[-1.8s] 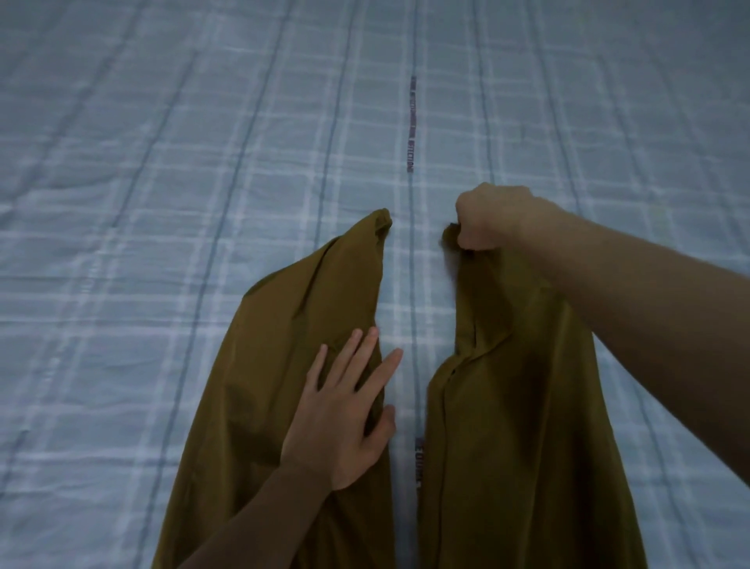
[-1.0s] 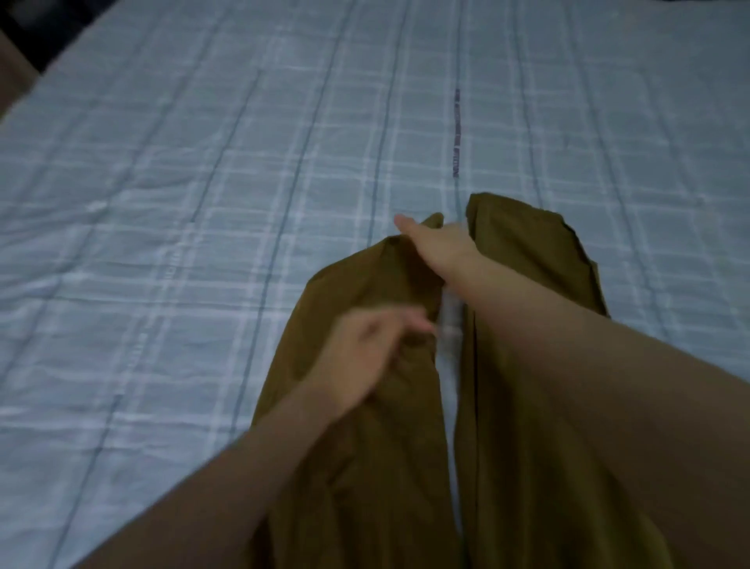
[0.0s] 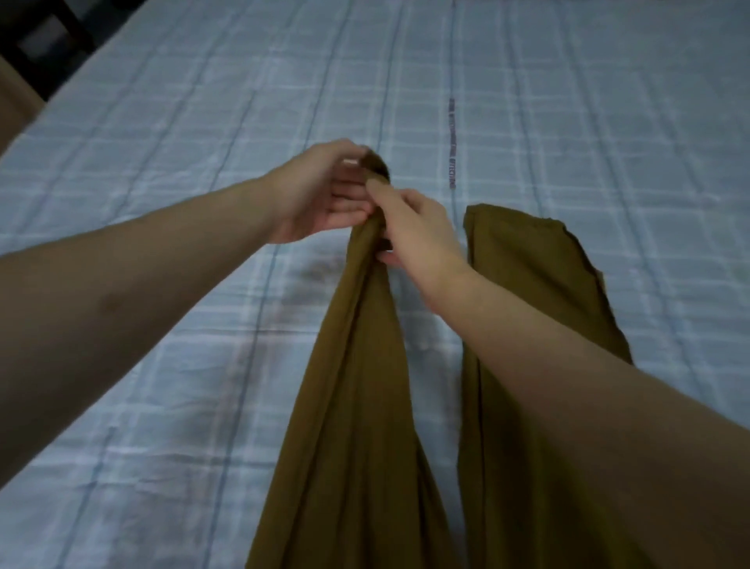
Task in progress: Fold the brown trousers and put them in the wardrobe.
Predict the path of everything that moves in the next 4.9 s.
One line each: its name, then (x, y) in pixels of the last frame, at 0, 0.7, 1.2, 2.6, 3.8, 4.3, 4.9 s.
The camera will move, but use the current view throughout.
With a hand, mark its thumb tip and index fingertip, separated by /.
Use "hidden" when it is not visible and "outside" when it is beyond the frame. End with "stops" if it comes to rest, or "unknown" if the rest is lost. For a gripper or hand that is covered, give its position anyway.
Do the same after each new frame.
brown trousers: (398, 434) (549, 428) (543, 454) outside outside outside outside
left hand: (366, 156)/(384, 182) (496, 258)/(503, 259) (483, 229)/(464, 204) unknown
right hand: (364, 183)/(361, 203) (578, 244)/(551, 251) (559, 236)/(567, 241) unknown

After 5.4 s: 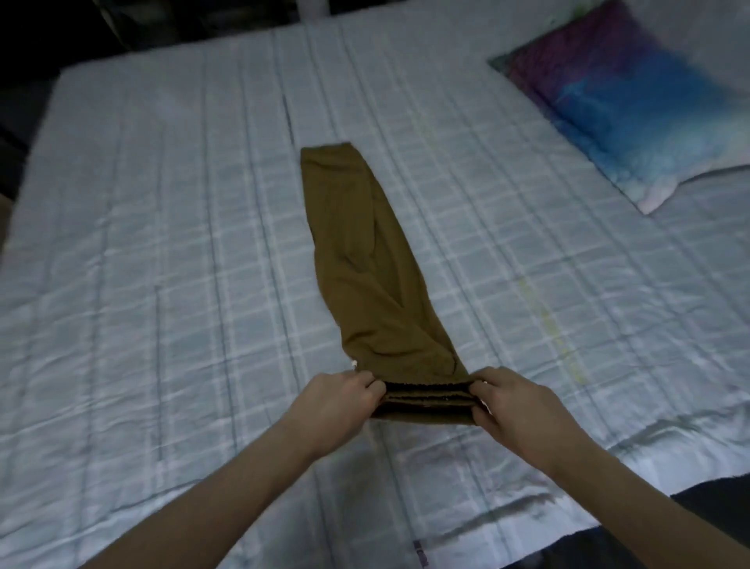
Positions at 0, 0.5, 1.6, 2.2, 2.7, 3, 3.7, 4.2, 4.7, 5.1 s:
brown trousers: (375, 287) outside outside hidden (283, 254) (324, 383) (359, 471) (332, 368) (333, 291) (336, 292)

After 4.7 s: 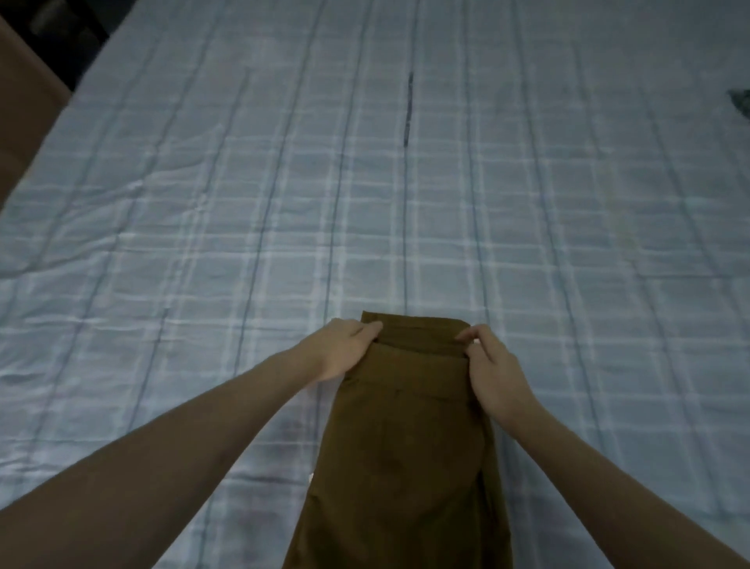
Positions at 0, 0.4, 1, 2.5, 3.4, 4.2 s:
brown trousers: (408, 446) (408, 426) (408, 443) outside (413, 562) outside
left hand: (383, 320)/(382, 357) (402, 337)/(396, 304) (400, 354)/(396, 335) outside (388, 479)/(384, 431) (382, 555)/(399, 506)
right hand: (474, 338)/(458, 344) (422, 345)/(425, 302) (424, 359)/(429, 337) outside (434, 477)/(435, 433) (463, 567)/(465, 529)

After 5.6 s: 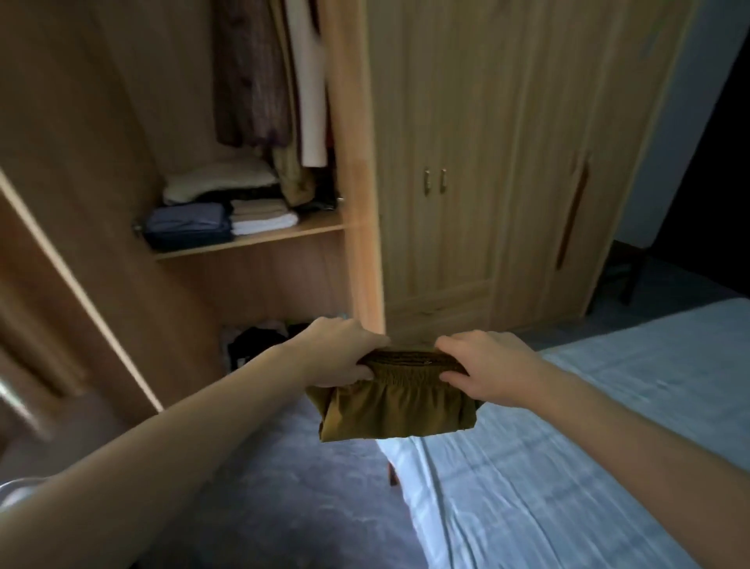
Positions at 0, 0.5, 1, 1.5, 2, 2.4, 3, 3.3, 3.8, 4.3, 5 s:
brown trousers: (396, 399) (218, 360) (246, 293) (233, 262) (222, 224) (233, 206) (245, 203) (254, 200) (258, 208) stops
left hand: (380, 370)/(391, 349) (187, 331)/(202, 312) (219, 271)/(227, 259) (213, 241)/(219, 230) (206, 208)/(212, 202) (221, 195)/(226, 189) (237, 192)/(242, 191) (240, 182)/(241, 181) (248, 191)/(250, 189) (257, 204)/(254, 196) (253, 200)/(249, 198)
right hand: (436, 373)/(442, 361) (246, 326)/(248, 317) (267, 265)/(268, 259) (250, 237)/(250, 232) (235, 202)/(237, 198) (244, 190)/(245, 188) (254, 184)/(253, 184) (261, 177)/(261, 170) (269, 189)/(267, 184) (262, 200)/(266, 196) (264, 203)/(267, 197)

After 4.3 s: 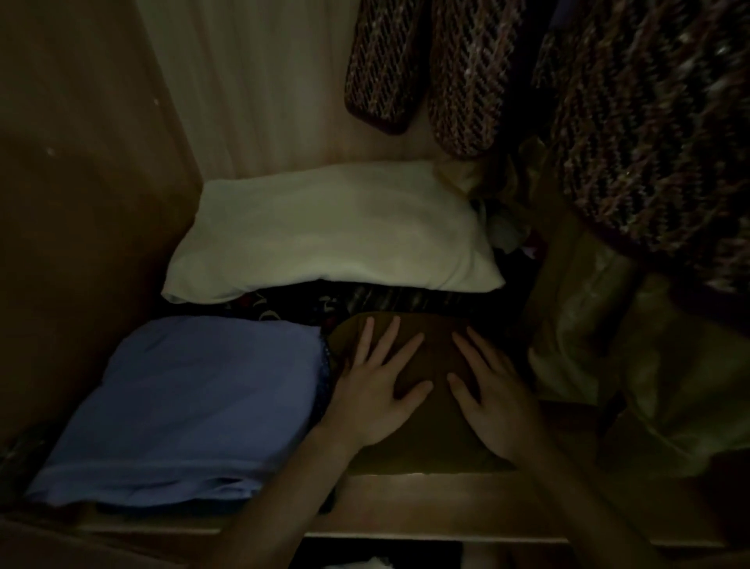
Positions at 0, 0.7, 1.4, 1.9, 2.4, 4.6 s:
brown trousers: (428, 399) (429, 397) (455, 429) stops
wooden wardrobe door: outside outside outside outside outside (183, 260)
left hand: (432, 383)/(422, 331) (429, 397)/(407, 346) outside/(296, 546) outside unknown
right hand: (452, 373)/(456, 331) (453, 376)/(459, 336) outside/(403, 518) outside unknown

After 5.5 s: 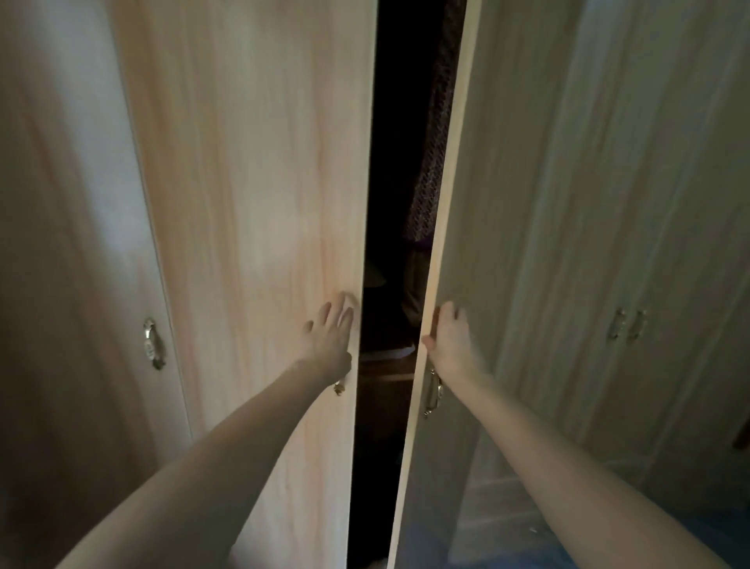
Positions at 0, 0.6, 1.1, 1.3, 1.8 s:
wooden wardrobe door: (264, 270) (271, 252) (266, 253) (266, 261) (270, 285)
wooden wardrobe door: (475, 270) (459, 251) (447, 255) (441, 263) (441, 283)
left hand: (345, 348)/(348, 305) (328, 328)/(354, 291) (329, 320)/(349, 283) (325, 323)/(347, 283) (347, 321)/(347, 283)
right hand: (428, 336)/(439, 315) (380, 304)/(391, 295) (370, 288)/(379, 280) (369, 288)/(380, 279) (372, 310)/(381, 303)

